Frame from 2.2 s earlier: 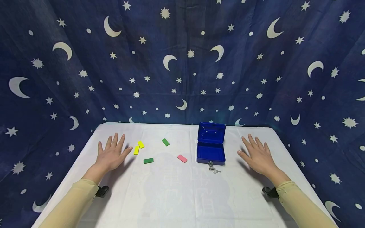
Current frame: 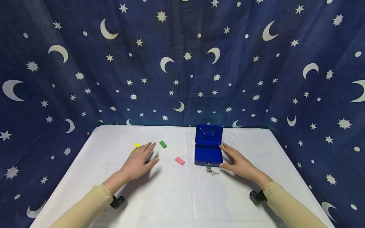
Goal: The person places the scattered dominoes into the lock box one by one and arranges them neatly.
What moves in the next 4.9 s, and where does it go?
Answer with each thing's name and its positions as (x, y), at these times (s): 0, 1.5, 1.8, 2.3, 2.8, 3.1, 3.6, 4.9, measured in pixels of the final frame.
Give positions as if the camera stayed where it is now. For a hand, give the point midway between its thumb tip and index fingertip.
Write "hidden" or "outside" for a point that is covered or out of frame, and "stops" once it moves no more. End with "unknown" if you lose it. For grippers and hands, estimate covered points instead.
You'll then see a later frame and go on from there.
left hand: (158, 151) (177, 160) (178, 163) stops

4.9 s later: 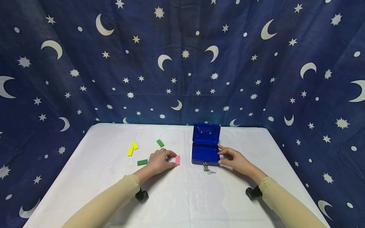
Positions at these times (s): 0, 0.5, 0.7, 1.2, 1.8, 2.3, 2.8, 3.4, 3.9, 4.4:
pink domino: (178, 160) (180, 155) (182, 151) (190, 147) (203, 148) (211, 152) (213, 154) stops
left hand: (177, 162) (179, 156) (181, 153) (190, 149) (203, 150) (211, 153) (213, 154) stops

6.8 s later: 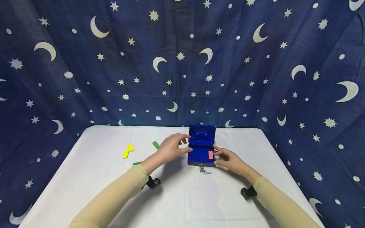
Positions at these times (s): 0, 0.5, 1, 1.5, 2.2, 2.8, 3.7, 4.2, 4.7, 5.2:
left hand: (192, 144) (181, 147) (165, 146) (147, 145) (130, 147) (125, 153) stops

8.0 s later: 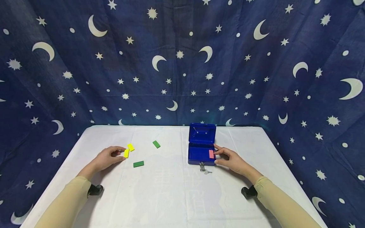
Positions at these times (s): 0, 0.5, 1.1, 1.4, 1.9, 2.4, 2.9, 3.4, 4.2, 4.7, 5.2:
yellow domino: (126, 153) (128, 148) (135, 144) (141, 144) (151, 144) (159, 146) (170, 147) (180, 147) (189, 148) (198, 148) (204, 150)
left hand: (126, 155) (127, 150) (135, 146) (141, 146) (151, 145) (160, 147) (170, 148) (180, 149) (190, 149) (199, 150) (205, 151)

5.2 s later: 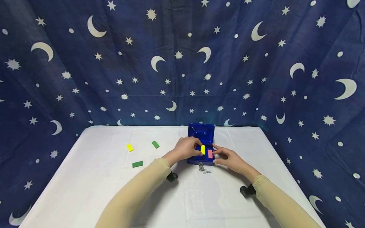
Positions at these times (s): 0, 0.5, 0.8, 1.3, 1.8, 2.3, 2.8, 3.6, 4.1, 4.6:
left hand: (204, 151) (206, 153) (206, 154) (206, 154) (206, 154) (206, 154) (207, 154) (201, 146) (188, 144) (173, 142)

